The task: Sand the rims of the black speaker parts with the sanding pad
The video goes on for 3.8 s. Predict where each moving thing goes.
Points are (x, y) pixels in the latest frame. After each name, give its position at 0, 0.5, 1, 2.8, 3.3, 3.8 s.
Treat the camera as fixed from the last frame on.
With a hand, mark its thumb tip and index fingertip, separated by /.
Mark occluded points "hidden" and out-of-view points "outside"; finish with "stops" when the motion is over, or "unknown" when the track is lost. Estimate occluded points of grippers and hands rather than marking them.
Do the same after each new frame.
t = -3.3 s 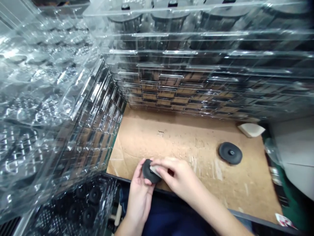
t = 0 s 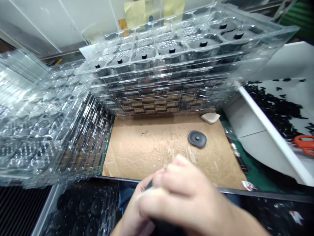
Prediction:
black oval speaker part: (155, 180) (149, 170) (158, 177) (158, 190) (155, 190) (155, 181)
cream triangular sanding pad: (172, 166) (174, 160) (148, 174) (161, 178) (150, 181) (138, 185)
right hand: (162, 198)/(146, 202) (175, 159)/(167, 158) (165, 173)/(153, 166) (177, 200)/(160, 181) unknown

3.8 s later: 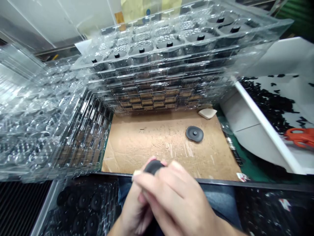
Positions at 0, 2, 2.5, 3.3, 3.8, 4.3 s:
black oval speaker part: (154, 172) hidden (148, 164) (151, 177) (157, 176) (167, 195)
cream triangular sanding pad: (137, 176) hidden (171, 157) (185, 162) (169, 157) (171, 156)
right hand: (161, 192)/(143, 182) (152, 171)/(141, 176) (168, 158)/(161, 154) (182, 162)/(174, 158) (177, 162)/(170, 160) (176, 200)/(170, 195)

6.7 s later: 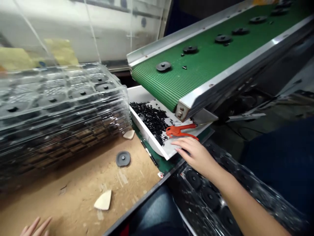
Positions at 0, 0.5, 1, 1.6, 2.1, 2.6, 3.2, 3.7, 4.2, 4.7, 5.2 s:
black oval speaker part: hidden (140, 114) (144, 113) (88, 225) outside outside outside outside outside outside outside
cream triangular sanding pad: (104, 201) (104, 201) (104, 201) (104, 201) (104, 201) (86, 214) outside outside (66, 209) (103, 209) outside
right hand: (176, 149)/(172, 146) (138, 114)/(138, 110) (143, 110)/(141, 111) (99, 201)/(78, 229) (86, 223)/(77, 231) (79, 223)/(74, 219) outside outside (63, 216)/(52, 219) (97, 213)/(94, 208) outside

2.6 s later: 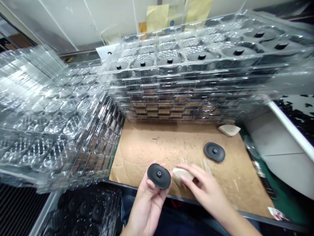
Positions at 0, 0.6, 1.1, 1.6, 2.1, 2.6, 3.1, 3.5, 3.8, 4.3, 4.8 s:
black oval speaker part: (159, 176) (174, 192) (186, 202) (180, 188) (176, 178) (175, 185) (180, 188) (176, 183) (174, 182) (170, 176) (180, 195)
cream triangular sanding pad: (182, 174) (182, 213) (183, 184) (194, 167) (203, 186) (172, 188) (197, 197) (184, 206) (184, 204) (189, 182) (175, 177)
left hand: (151, 177)/(156, 163) (180, 200)/(171, 169) (184, 203)/(183, 179) unknown
right hand: (180, 177)/(173, 170) (186, 202)/(169, 197) (213, 204)/(188, 194) (202, 175)/(187, 167) (202, 187)/(194, 177) (193, 197)/(174, 185) (204, 204)/(186, 196) (202, 202)/(186, 193) (200, 198)/(183, 188) (193, 183)/(185, 176) (199, 198)/(179, 187)

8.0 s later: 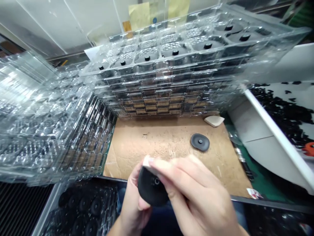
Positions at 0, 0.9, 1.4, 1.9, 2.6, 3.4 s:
black oval speaker part: (154, 184) (154, 177) (169, 191) (166, 185) (164, 179) (160, 193)
cream triangular sanding pad: (148, 163) (162, 198) (164, 166) (159, 164) (156, 178) (172, 163)
left hand: (150, 189)/(148, 160) (161, 187)/(154, 160) (170, 202)/(163, 168) unknown
right hand: (173, 188)/(156, 170) (165, 188)/(148, 182) (183, 188)/(165, 176) (171, 169)/(156, 165) (179, 181)/(165, 169) (179, 164)/(165, 159)

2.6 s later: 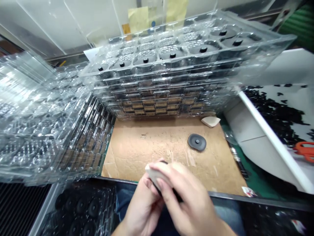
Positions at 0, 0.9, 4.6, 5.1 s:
black oval speaker part: (162, 178) (157, 192) (194, 38) (194, 38)
black oval speaker part: hidden hidden (251, 89) (205, 189)
cream triangular sanding pad: (155, 177) (170, 163) (164, 164) (164, 164)
left hand: (160, 177)/(160, 161) (161, 193)/(163, 173) unknown
right hand: (176, 178)/(163, 167) (176, 162)/(163, 158) (247, 86)/(250, 80) (214, 196)/(192, 167)

